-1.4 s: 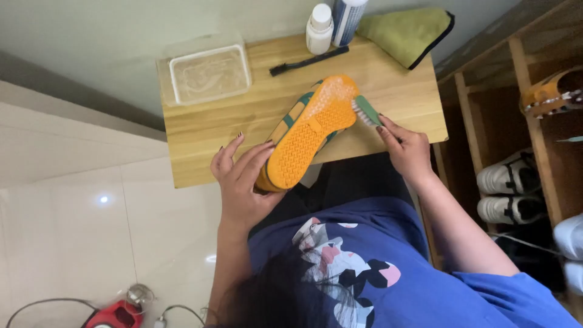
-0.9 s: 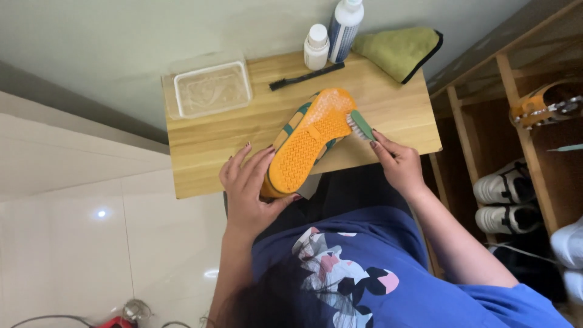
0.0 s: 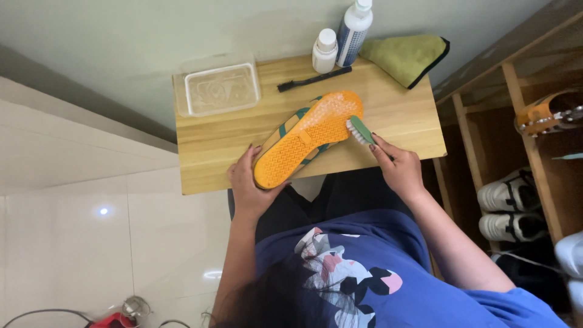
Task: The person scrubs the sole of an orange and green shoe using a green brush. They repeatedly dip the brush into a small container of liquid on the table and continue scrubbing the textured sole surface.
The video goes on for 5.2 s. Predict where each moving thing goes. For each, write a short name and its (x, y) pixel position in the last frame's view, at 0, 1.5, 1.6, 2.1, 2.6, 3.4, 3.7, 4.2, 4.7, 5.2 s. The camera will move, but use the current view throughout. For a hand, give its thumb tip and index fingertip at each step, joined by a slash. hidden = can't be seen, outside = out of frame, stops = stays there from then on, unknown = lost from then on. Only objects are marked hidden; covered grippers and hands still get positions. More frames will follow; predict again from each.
orange and green shoe: (306, 139) (315, 140) (313, 141) (313, 142) (314, 141) stops
green scrub brush: (365, 136) (372, 128) (371, 132) (374, 134) (374, 132) (363, 130) (362, 130) (349, 138) (356, 128) (359, 141)
left hand: (290, 181)/(253, 146) (303, 178)/(275, 151) (303, 180)/(274, 153) (303, 180)/(274, 151) (305, 179)/(277, 153) (304, 178)/(278, 151) (304, 178)/(279, 152) (308, 177)/(280, 152) stops
right hand: (373, 147)/(372, 136) (381, 140)/(378, 129) (380, 145)/(377, 133) (382, 147)/(381, 135) (382, 143)/(380, 132) (371, 143)/(369, 130) (370, 143)/(369, 131) (357, 153)/(353, 140) (366, 142)/(362, 131) (365, 158)/(361, 148)

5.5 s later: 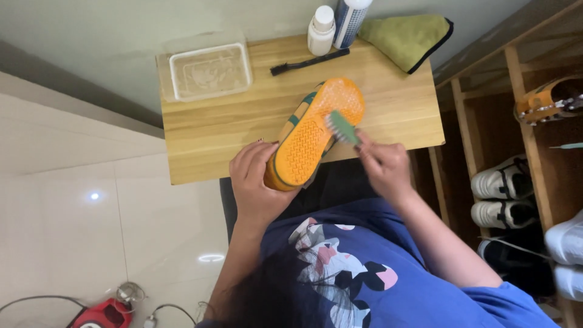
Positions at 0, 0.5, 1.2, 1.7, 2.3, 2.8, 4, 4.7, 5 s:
green scrub brush: (349, 134) (357, 124) (346, 124) (325, 156) (338, 131) (329, 150) (373, 114) (322, 170) (328, 168)
right hand: (357, 149)/(354, 145) (367, 141)/(364, 128) (358, 139)/(353, 130) (345, 170)/(346, 172) (349, 148)/(346, 141) (347, 165)/(348, 175) (382, 130)/(380, 118) (344, 183)/(335, 170) (348, 182)/(340, 169)

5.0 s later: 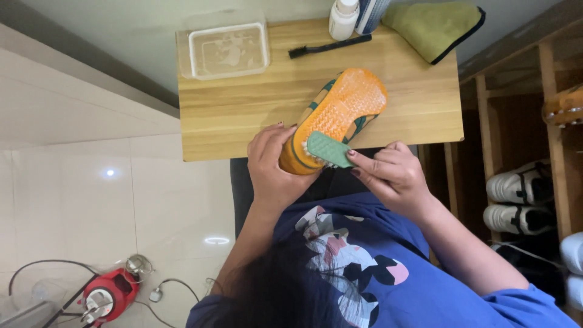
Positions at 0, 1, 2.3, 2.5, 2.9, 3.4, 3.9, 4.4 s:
green scrub brush: (338, 154) (340, 147) (349, 130) (345, 132) (356, 119) (375, 102) (346, 165) (343, 151)
left hand: (324, 157)/(296, 132) (326, 157)/(297, 133) (329, 156)/(304, 135) (327, 158)/(304, 140) (327, 155)/(306, 138) (321, 152)/(298, 134) stops
right hand: (357, 169)/(350, 156) (361, 162)/(353, 148) (367, 148)/(361, 134) (365, 147)/(360, 141) (370, 136)/(364, 126) (390, 120)/(386, 107) (367, 179)/(359, 164) (361, 164)/(353, 149)

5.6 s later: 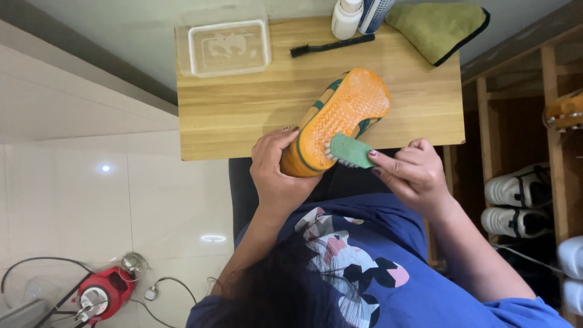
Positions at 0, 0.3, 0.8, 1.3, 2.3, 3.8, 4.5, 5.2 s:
orange and green shoe: (336, 120) (338, 120) (332, 120) (335, 119) (334, 122) (324, 118) stops
green scrub brush: (359, 156) (352, 156) (348, 159) (340, 149) (360, 110) (394, 93) stops
left hand: (323, 155)/(299, 134) (325, 155)/(302, 136) (321, 155)/(295, 135) (324, 154)/(301, 134) (323, 155)/(298, 138) (295, 155)/(281, 131) stops
right hand: (378, 166)/(371, 154) (369, 169)/(362, 155) (371, 170)/(359, 159) (361, 161)/(354, 148) (371, 127)/(366, 113) (402, 109)/(400, 97) (395, 115)/(395, 101) (398, 109)/(397, 97)

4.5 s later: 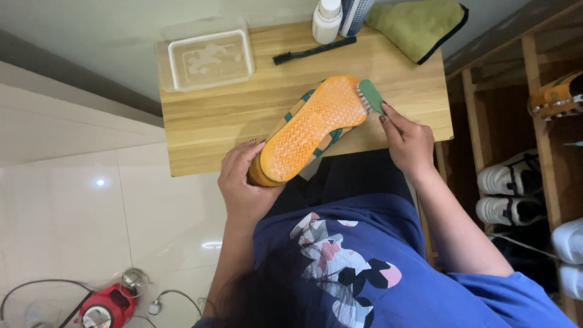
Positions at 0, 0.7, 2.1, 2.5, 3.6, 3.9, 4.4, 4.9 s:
green scrub brush: (374, 101) (377, 98) (384, 110) (373, 117) (360, 116) (364, 112) (362, 115) (357, 109)
left hand: (287, 168)/(264, 147) (288, 169)/(264, 146) (287, 171)/(250, 139) (285, 171)/(250, 140) (286, 173)/(249, 142) (286, 175)/(249, 141) (288, 174)/(251, 142) (292, 175)/(255, 144)
right hand: (384, 118)/(382, 104) (386, 113)/(384, 100) (393, 128)/(391, 114) (382, 136)/(380, 121) (370, 134)/(367, 118) (375, 130)/(372, 114) (370, 135)/(370, 118) (362, 129)/(365, 112)

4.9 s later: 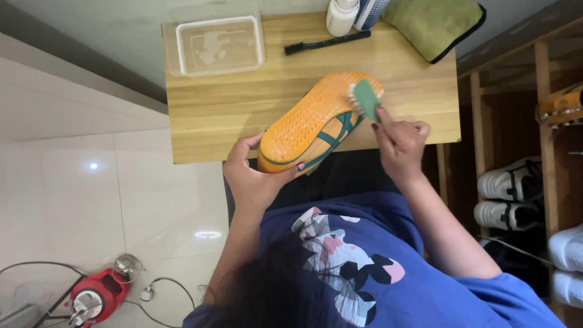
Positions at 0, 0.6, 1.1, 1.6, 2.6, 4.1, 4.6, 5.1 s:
orange and green shoe: (317, 122) (327, 122) (331, 120) (329, 121) (334, 122) stops
green scrub brush: (369, 105) (351, 109) (346, 113) (349, 114) (337, 130) (356, 114) (344, 121) (341, 123)
left hand: (301, 168)/(264, 134) (314, 170)/(276, 138) (319, 172)/(281, 140) stops
right hand: (372, 126)/(377, 108) (359, 130)/(361, 112) (357, 137)/(359, 119) (358, 136)/(360, 114) (348, 149)/(348, 132) (365, 133)/(363, 129) (355, 142)/(354, 139) (352, 145)/(351, 129)

